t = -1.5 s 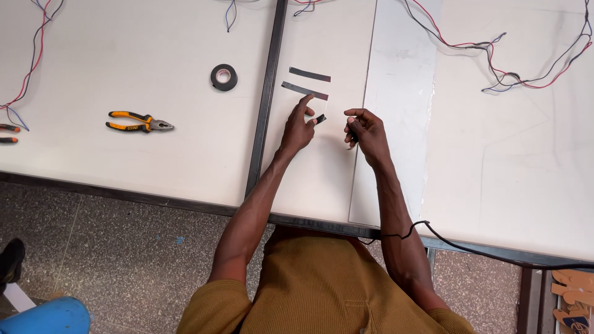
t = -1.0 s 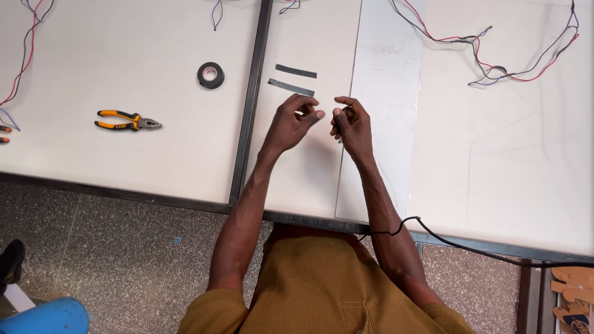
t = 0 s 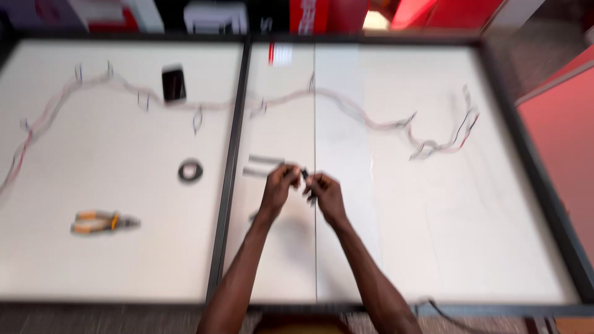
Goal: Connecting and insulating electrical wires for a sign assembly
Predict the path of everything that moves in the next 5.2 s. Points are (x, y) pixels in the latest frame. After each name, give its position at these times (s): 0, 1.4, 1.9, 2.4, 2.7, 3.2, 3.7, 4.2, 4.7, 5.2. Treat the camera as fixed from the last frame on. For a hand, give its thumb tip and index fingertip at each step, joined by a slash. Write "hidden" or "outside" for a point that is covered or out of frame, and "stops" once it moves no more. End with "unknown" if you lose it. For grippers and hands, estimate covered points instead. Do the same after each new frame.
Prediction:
black electrical tape strip: (309, 186) (305, 109) (307, 98) (306, 96) (306, 98) (308, 105) (304, 93) (303, 95) (287, 79) (295, 93)
red, black and blue wire harness: (278, 98) (287, 91) (284, 87) (284, 89) (285, 87) (290, 90) (289, 87) (288, 92) (285, 87) (287, 81)
left hand: (297, 168)/(299, 173) (302, 85)/(303, 86) (295, 87)/(294, 77) (297, 84)/(298, 75) (299, 83)/(303, 81) (298, 91)/(305, 91) (300, 92)/(298, 93) (297, 96)/(300, 94) (293, 95)/(292, 94) (295, 81)/(294, 87)
right hand: (306, 178)/(306, 181) (305, 94)/(305, 95) (304, 87)/(303, 86) (302, 86)/(303, 85) (302, 87)/(302, 86) (304, 94)/(303, 98) (301, 83)/(298, 86) (299, 86)/(299, 90) (294, 86)/(300, 68) (298, 89)/(294, 72)

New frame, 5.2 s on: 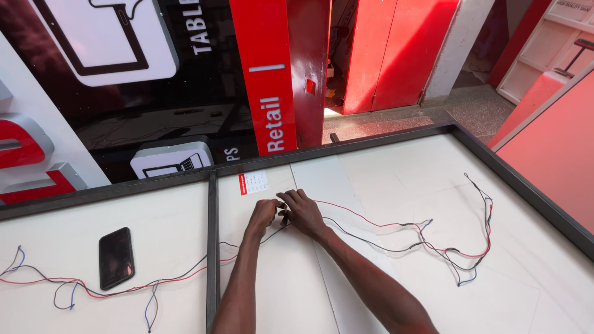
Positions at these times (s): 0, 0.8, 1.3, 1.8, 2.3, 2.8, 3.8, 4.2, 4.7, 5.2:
black electrical tape strip: (284, 216) (289, 208) (293, 206) (293, 215) (288, 211) (290, 203) (285, 206) (283, 214) (287, 204) (283, 204)
red, black and blue wire harness: (277, 213) (281, 221) (283, 221) (285, 219) (282, 218) (283, 224) (282, 218) (275, 221) (279, 219) (281, 219)
left hand: (281, 202)/(282, 210) (287, 220)/(285, 212) (294, 220)/(295, 219) (287, 213)/(291, 213) (284, 209)/(288, 211) (288, 220)/(294, 219) (291, 209)/(292, 212) (281, 208)/(280, 213) (286, 215)/(290, 214) (286, 214)/(287, 214)
right hand: (286, 211)/(278, 195) (290, 208)/(287, 208) (293, 194)/(293, 193) (300, 213)/(287, 198) (293, 206)/(286, 204) (289, 198)/(291, 199) (297, 215)/(290, 199) (291, 214)/(285, 206) (292, 199)/(284, 198) (284, 200)/(284, 185)

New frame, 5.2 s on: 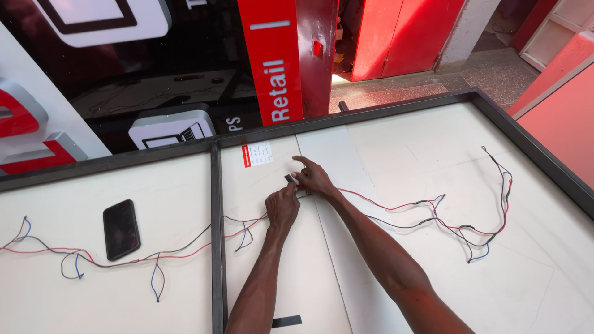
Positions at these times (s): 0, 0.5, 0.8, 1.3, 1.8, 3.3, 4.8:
left hand: (293, 189)/(295, 189) (292, 186)/(292, 187) (291, 185)/(296, 179) (286, 177)/(289, 183) (288, 186)/(292, 173) (282, 178)/(284, 183) (282, 179)/(285, 176)
right hand: (291, 175)/(291, 159) (297, 184)/(294, 181) (296, 182)/(294, 181) (291, 186)/(290, 182) (292, 181)/(291, 186) (290, 180)/(286, 181) (293, 176)/(290, 178)

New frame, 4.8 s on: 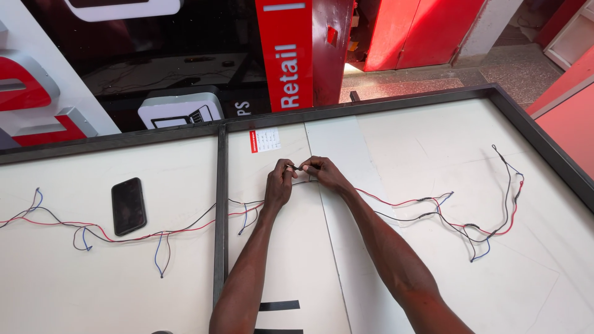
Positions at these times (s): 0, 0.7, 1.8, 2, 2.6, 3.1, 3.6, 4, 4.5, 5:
red, black and blue wire harness: (289, 176) (291, 176) (288, 180) (290, 181) (289, 179) (291, 176) (294, 182) (286, 201) stops
left hand: (290, 170)/(293, 167) (295, 172)/(299, 171) (294, 176)/(294, 177) (292, 183)/(297, 181) (292, 169)/(285, 162) (292, 175)/(292, 173) (292, 177)/(295, 187) (294, 184)/(286, 173) (271, 295)/(275, 281) (287, 333)/(295, 325)
right hand: (301, 167)/(298, 169) (302, 166)/(297, 166) (298, 170)/(296, 170) (300, 169)/(296, 168) (300, 170)/(296, 168) (298, 167)/(296, 165) (298, 175)/(296, 173) (302, 188)/(295, 170) (305, 278)/(295, 271) outside

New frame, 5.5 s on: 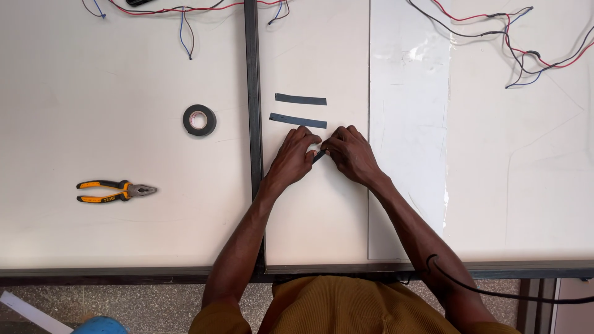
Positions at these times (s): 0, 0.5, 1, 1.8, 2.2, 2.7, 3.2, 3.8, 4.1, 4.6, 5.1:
black electrical tape strip: (318, 156) (327, 156) (371, 126) (365, 142) (366, 124) (373, 98) (374, 37) outside outside outside outside
red, black and blue wire harness: (277, 4) (277, 4) (277, 4) (277, 4) (277, 4) (277, 4) outside outside outside outside outside
left hand: (312, 153)/(320, 143) (322, 158)/(322, 157) (369, 126)/(366, 128) (360, 141)/(365, 137) (351, 92)/(356, 86) (366, 69)/(366, 65) outside outside outside outside outside
right hand: (329, 152)/(326, 151) (335, 154)/(334, 155) (388, 114)/(363, 106) (360, 136)/(355, 139) (366, 106)/(361, 110) (367, 80)/(364, 82) (377, 9)/(370, 12) outside outside outside outside

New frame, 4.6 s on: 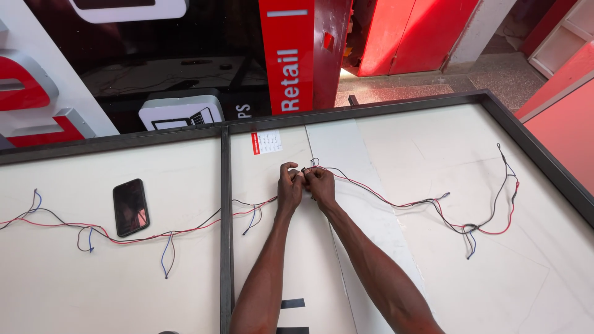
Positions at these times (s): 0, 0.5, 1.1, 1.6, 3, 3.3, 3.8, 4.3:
black electrical tape strip: (307, 181) (312, 185) (315, 189) (306, 169) (298, 174) (295, 173) (297, 164) (297, 159)
left hand: (300, 174)/(298, 166) (301, 174)/(306, 170) (299, 172)/(307, 171) (300, 179)/(302, 178) (294, 175)/(291, 181) (292, 168)/(293, 172) (295, 174)/(302, 171) (295, 178)/(300, 175)
right hand: (305, 171)/(302, 174) (304, 169)/(302, 171) (305, 177)/(307, 181) (305, 158)/(302, 161) (303, 174)/(302, 165) (300, 174)/(299, 165) (296, 154)/(295, 165) (299, 149)/(299, 154)

